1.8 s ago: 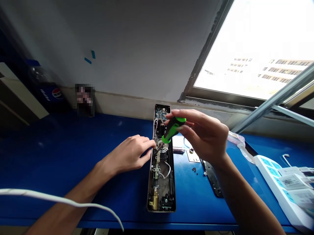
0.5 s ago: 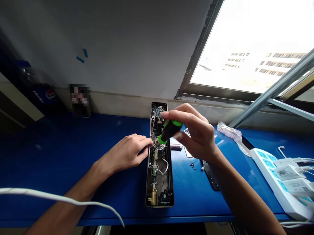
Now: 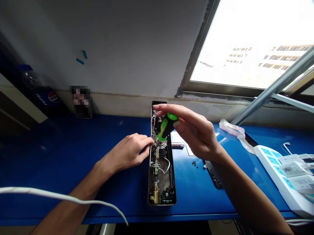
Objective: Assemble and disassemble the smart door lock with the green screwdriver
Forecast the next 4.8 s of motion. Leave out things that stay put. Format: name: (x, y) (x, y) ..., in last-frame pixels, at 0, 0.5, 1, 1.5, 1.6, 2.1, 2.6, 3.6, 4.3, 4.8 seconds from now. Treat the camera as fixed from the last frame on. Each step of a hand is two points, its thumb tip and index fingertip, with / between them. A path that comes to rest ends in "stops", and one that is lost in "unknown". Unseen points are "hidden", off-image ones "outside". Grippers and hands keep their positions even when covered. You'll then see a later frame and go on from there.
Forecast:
green and black screwdriver: (164, 131) (166, 134) (165, 133) (163, 129) (164, 129) (195, 133) (178, 156) (178, 160) stops
small metal gearbox cover plate: (190, 151) (190, 151) (190, 151) (190, 151) (190, 151) (190, 151) (190, 151) (220, 143) (166, 141) (161, 145)
left hand: (148, 148)/(153, 147) (149, 148)/(152, 149) (149, 149)/(152, 150) (149, 149)/(152, 152) (149, 148)/(153, 150) (168, 154)/(175, 152) (178, 151)/(179, 151) (182, 150)/(183, 151) (146, 138)/(156, 135) (150, 140)/(158, 139)
right hand: (175, 129)/(162, 110) (166, 141)/(162, 118) (167, 136)/(158, 117) (159, 140)/(154, 117) (162, 138)/(157, 112) (189, 138)/(193, 129) (187, 161)/(174, 158) (197, 144)/(191, 141) (163, 141)/(156, 138) (161, 144)/(157, 139)

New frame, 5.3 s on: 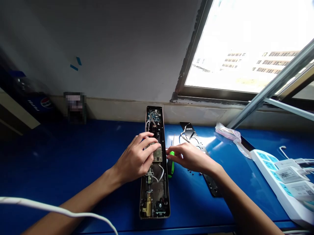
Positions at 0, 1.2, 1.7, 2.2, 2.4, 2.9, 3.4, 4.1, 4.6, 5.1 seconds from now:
white wrapped connector cable: (184, 135) (184, 135) (184, 135) (184, 136) (189, 135) (202, 166) (192, 160) (206, 141) (185, 137) (180, 137)
left hand: (151, 151)/(162, 146) (165, 162)/(167, 135) (172, 159)/(175, 156) (181, 158)/(181, 159) (181, 152)/(182, 150) (179, 139)/(184, 137) (188, 134)/(190, 134) (169, 118)/(172, 111) (155, 121)/(158, 118) (155, 125)/(155, 118)
right hand: (169, 156)/(168, 157) (174, 164)/(165, 159) (179, 150)/(178, 149) (185, 146)/(187, 142) (194, 143)/(190, 142) (198, 154)/(196, 149) (187, 133)/(181, 134) (174, 122)/(172, 123) (163, 121)/(160, 119) (157, 122)/(159, 119)

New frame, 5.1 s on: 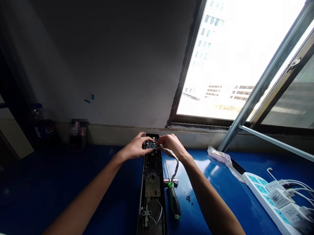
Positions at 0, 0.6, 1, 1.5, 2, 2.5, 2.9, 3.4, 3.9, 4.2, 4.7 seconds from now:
white wrapped connector cable: (177, 162) (172, 164) (172, 165) (172, 167) (172, 166) (172, 172) (195, 185) (192, 174) (180, 156) (180, 151) (183, 153)
long black lock back plate: (211, 192) (211, 192) (211, 192) (211, 192) (211, 192) (211, 192) (208, 186) (206, 184) (214, 169) (213, 167) (208, 166)
left hand: (154, 151)/(154, 143) (155, 156)/(156, 146) (158, 159)/(157, 149) (157, 159)/(155, 149) (157, 158)/(155, 147) (168, 167)/(172, 166) (190, 173)/(189, 170) (189, 160)/(183, 163) (174, 150)/(174, 151) (171, 151)/(175, 152) (179, 156)/(175, 154)
right hand: (155, 148)/(157, 144) (162, 146)/(158, 147) (155, 150)/(156, 145) (154, 150)/(155, 145) (156, 149)/(156, 148) (178, 162)/(179, 158) (197, 175)/(199, 171) (196, 173)/(197, 170) (203, 157)/(198, 155) (200, 158)/(198, 160) (195, 158)/(196, 163)

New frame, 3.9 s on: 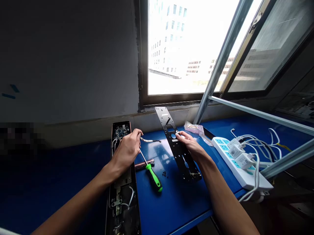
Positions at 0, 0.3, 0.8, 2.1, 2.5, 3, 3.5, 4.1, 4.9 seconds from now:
white wrapped connector cable: (146, 140) (145, 135) (145, 138) (154, 132) (129, 156) (137, 152) (139, 147) (140, 157) (129, 165)
long black lock back plate: (177, 146) (171, 146) (161, 147) (120, 146) (99, 164) (77, 191) (97, 186) (109, 182) (115, 179)
left hand: (141, 135)/(144, 136) (138, 138)/(145, 137) (146, 140)/(142, 139) (126, 132)/(128, 129) (116, 132)/(116, 141) (114, 149)/(110, 155) (116, 153)/(112, 160) (117, 158)/(106, 155) (121, 153)/(122, 144)
right hand: (175, 135)/(172, 133) (171, 136)/(170, 139) (164, 139)/(167, 142) (137, 132)/(140, 132) (121, 143)/(129, 137) (122, 139)/(119, 141) (122, 146)/(126, 146) (123, 152)/(122, 154) (120, 145)/(117, 145)

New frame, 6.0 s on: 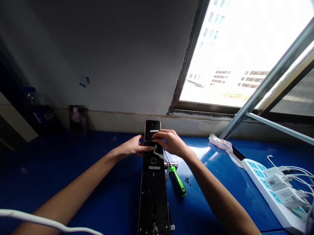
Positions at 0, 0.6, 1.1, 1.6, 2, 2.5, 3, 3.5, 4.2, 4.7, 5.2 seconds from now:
green and black screwdriver: (176, 176) (176, 176) (176, 176) (179, 159) (181, 152) (207, 138) (213, 153) (213, 153) (224, 148) (192, 114) (172, 111)
long black lock back plate: (155, 169) (155, 168) (155, 165) (157, 163) (158, 160) stops
small black screw: hidden hidden hidden hidden hidden hidden hidden (191, 182) (187, 172) (167, 140) (165, 134)
left hand: (154, 148)/(152, 141) (156, 147)/(151, 140) (157, 143)/(151, 138) (159, 142)/(153, 137) (156, 138)/(150, 127) (182, 172)/(181, 173) (188, 182)/(190, 185) (186, 184)/(191, 183) (188, 176)/(185, 176) (170, 142)/(169, 142) (163, 141)/(165, 132)
right hand: (154, 140)/(152, 140) (153, 141)/(152, 140) (167, 140)/(169, 140) (173, 157)/(176, 154) (177, 149)/(179, 147) (202, 137)/(207, 131) (201, 150)/(202, 139) (201, 151)/(204, 141) (214, 145)/(220, 133) (184, 119)/(194, 90) (168, 117)/(171, 96)

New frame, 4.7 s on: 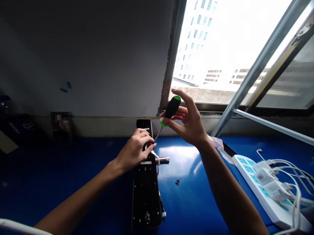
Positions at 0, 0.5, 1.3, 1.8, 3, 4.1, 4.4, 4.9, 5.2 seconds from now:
green and black screwdriver: (167, 116) (152, 114) (153, 116) (156, 118) (151, 117) (155, 117) (166, 113) (189, 142) (189, 146)
small black screw: (154, 144) (149, 138) hidden hidden hidden hidden hidden hidden hidden
left hand: (156, 145)/(156, 145) (150, 144)/(152, 135) (152, 146)/(146, 129) (151, 146)/(148, 130) (152, 145)/(151, 138) (153, 145)/(151, 139) (152, 144)/(149, 129) (176, 180)/(178, 185) (171, 185)/(179, 187)
right hand: (163, 122)/(171, 91) (152, 120)/(153, 98) (156, 112)/(154, 98) (155, 113)/(155, 103) (155, 111)/(151, 99) (153, 117)/(154, 103) (162, 114)/(169, 94) (181, 144)/(185, 127) (182, 146)/(182, 130)

